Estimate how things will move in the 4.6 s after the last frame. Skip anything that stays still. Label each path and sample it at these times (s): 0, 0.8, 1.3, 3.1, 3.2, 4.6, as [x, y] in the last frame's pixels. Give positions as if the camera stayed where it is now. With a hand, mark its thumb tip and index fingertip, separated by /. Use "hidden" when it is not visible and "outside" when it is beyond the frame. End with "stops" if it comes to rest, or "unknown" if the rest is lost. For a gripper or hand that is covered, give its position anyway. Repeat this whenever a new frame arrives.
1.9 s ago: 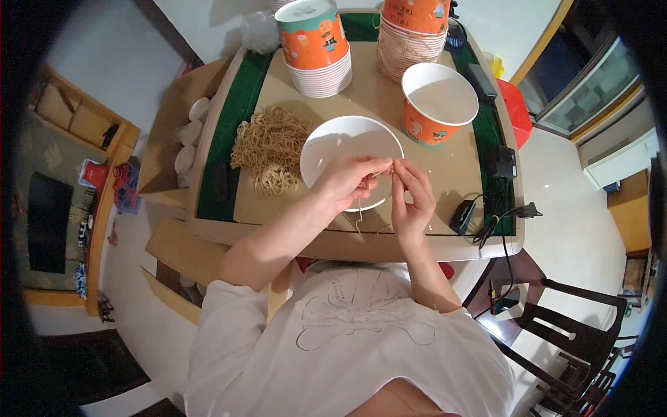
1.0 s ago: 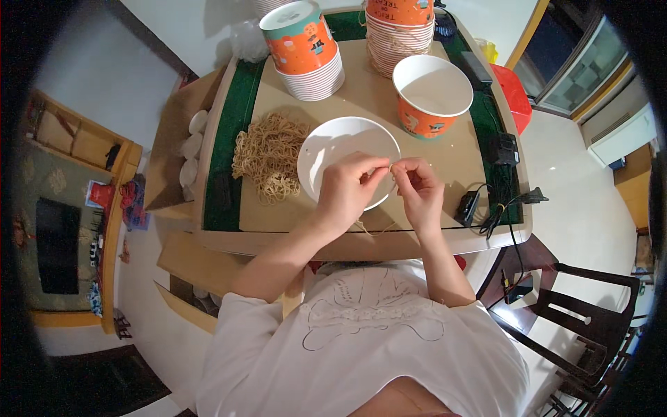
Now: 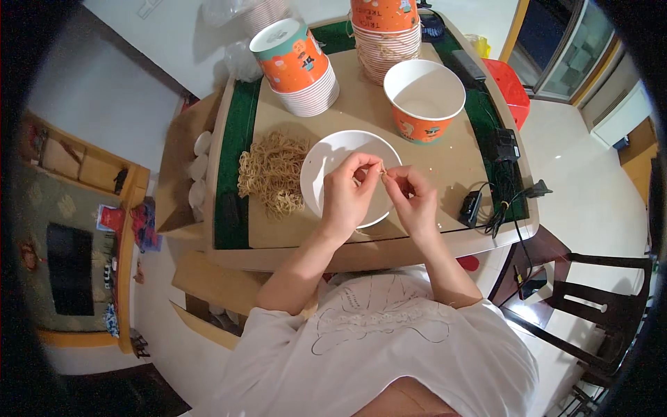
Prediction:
orange paper bucket: [349, 169] [349, 169] [349, 169] [352, 168] [351, 165] [358, 157]
piece of twine: [382, 172] [386, 173] [389, 180] [361, 173] [362, 176] [339, 208]
left hand: [376, 168]/[377, 163] [381, 169]/[372, 159] [381, 182]/[379, 181] [321, 176]/[328, 180] [327, 188]/[334, 194] [334, 226]/[341, 225]
right hand: [387, 179]/[389, 179] [390, 178]/[390, 174] [394, 186]/[396, 180] [399, 160]/[394, 153] [397, 149]/[392, 142] [419, 194]/[411, 187]

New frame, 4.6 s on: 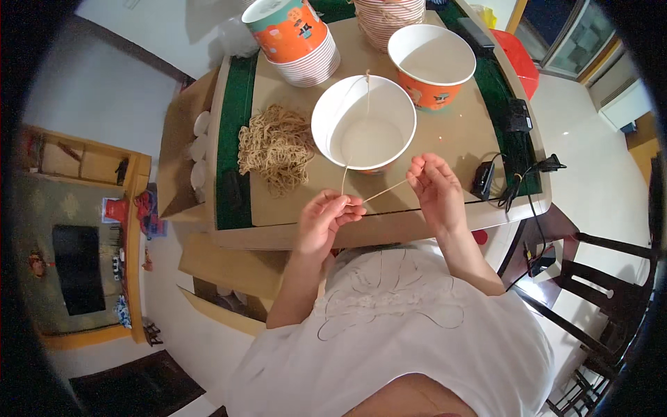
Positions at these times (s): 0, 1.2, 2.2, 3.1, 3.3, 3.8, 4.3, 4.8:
orange paper bucket: [364, 124] [383, 131] [383, 123] [383, 129] [377, 128] stops
piece of twine: [345, 179] [383, 127] [371, 124] [357, 119] [360, 116] [364, 120] stops
left hand: [340, 199]/[347, 198] [400, 178]/[393, 178] [391, 172]/[400, 162] [401, 167]/[410, 150] [401, 170]/[413, 150] [407, 182]/[414, 172] [403, 178]/[400, 174] [406, 171]/[395, 173]
right hand: [430, 164]/[422, 156] [406, 191]/[413, 180] [405, 176]/[406, 178] [414, 168]/[411, 167] [417, 168]/[412, 170] [413, 183]/[406, 183] [406, 186]/[404, 183] [401, 185]/[403, 177]

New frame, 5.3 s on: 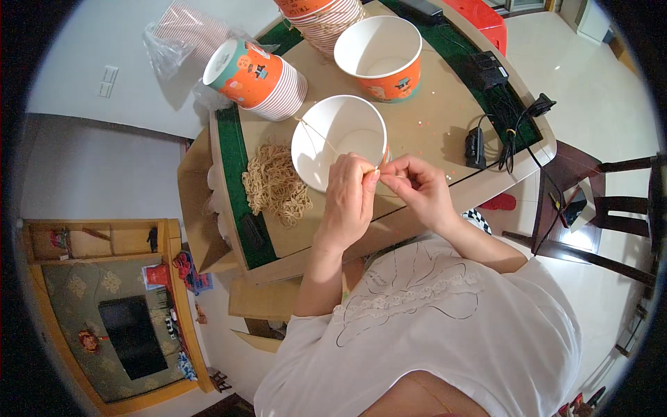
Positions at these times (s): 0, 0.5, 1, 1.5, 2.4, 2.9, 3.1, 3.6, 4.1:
orange paper bucket: [340, 140] [340, 141] [339, 138] [340, 140] [333, 148] [329, 153] [329, 153] [329, 153] [335, 140]
piece of twine: [327, 143] [329, 144] [311, 143] [314, 144] [308, 148] [371, 154] [376, 154] [384, 157] [314, 147]
left hand: [374, 173]/[370, 174] [372, 182]/[368, 166] [361, 174]/[362, 158] [367, 174]/[369, 153] [376, 168]/[380, 160] [362, 154]/[360, 150] [364, 151]/[363, 148] [382, 177]/[364, 174] [371, 182]/[364, 178]
right hand: [383, 181]/[384, 176] [387, 179]/[389, 176] [379, 169]/[385, 166] [384, 163]/[389, 161] [390, 167]/[391, 165] [397, 180]/[394, 172] [384, 155]/[383, 144] [378, 149]/[382, 149] [364, 153]/[367, 156]

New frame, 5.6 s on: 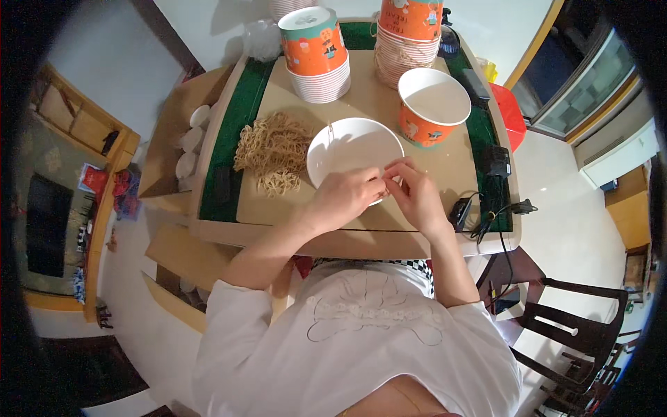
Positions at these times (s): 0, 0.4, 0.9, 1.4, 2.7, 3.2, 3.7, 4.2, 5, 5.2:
piece of twine: [381, 177] [381, 181] [379, 175] [383, 179] [379, 175] [377, 178] [378, 172] [382, 175] [379, 166] [393, 166]
left hand: [379, 195]/[376, 192] [376, 181]/[375, 182] [377, 171]/[377, 177] [377, 172]/[379, 176] [373, 179]/[375, 172] [370, 177]/[371, 174] [370, 173]/[371, 164] [376, 173]/[377, 162] [375, 159]/[371, 158] [381, 163]/[377, 160]
right hand: [390, 180]/[390, 175] [386, 177]/[387, 174] [395, 176]/[393, 176] [392, 179]/[390, 177] [385, 177]/[385, 174] [376, 185]/[383, 175] [381, 180]/[384, 178] [381, 180]/[383, 177] [382, 176]/[385, 172] [390, 174]/[393, 168]

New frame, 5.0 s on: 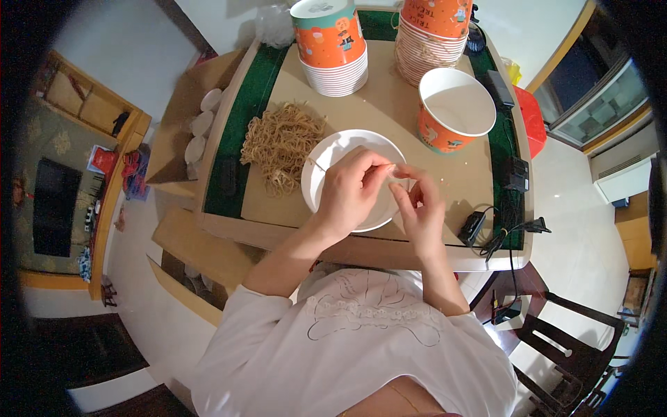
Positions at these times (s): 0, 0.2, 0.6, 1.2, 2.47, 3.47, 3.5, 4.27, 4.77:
orange paper bucket: [354, 175] [354, 175] [352, 188] [356, 223] [395, 212] outside outside outside [404, 3]
orange paper bucket: [455, 109] [455, 109] [455, 109] [455, 109] [455, 109] [455, 109] [455, 109] [455, 109] [423, 122]
piece of twine: [393, 175] [408, 178] [412, 189] [389, 124] [348, 205] outside outside hidden hidden
left hand: [388, 169]/[384, 167] [395, 175]/[391, 171] [404, 183]/[403, 184] [378, 119]/[387, 128] [360, 190]/[361, 189] outside unknown
right hand: [395, 186]/[399, 181] [403, 184]/[408, 179] [413, 195]/[418, 194] [411, 191]/[414, 173] [428, 200]/[421, 183] outside outside [497, 61]/[490, 54] [463, 116]/[459, 100]

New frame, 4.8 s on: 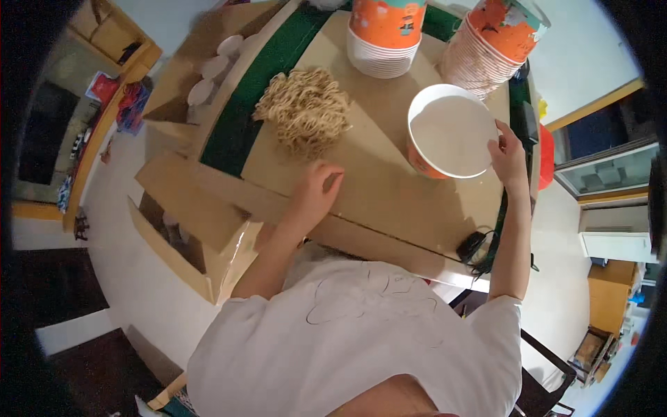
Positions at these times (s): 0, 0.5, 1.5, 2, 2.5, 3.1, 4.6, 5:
orange paper bucket: [451, 132] [435, 141] [435, 141] [435, 141] [435, 141] [435, 141] [432, 134] [403, 148]
piece of twine: hidden hidden [314, 84] hidden hidden [358, 185] [495, 257] [484, 248]
left hand: [338, 177]/[339, 170] [299, 137]/[295, 132] [289, 24]/[292, 27] [379, 234]/[375, 230] [395, 231]/[405, 224] [390, 208]/[396, 203] [439, 183]/[452, 170] [390, 192]/[395, 182]
right hand: [492, 140]/[493, 123] [490, 189]/[490, 173] [473, 282]/[479, 271] unknown

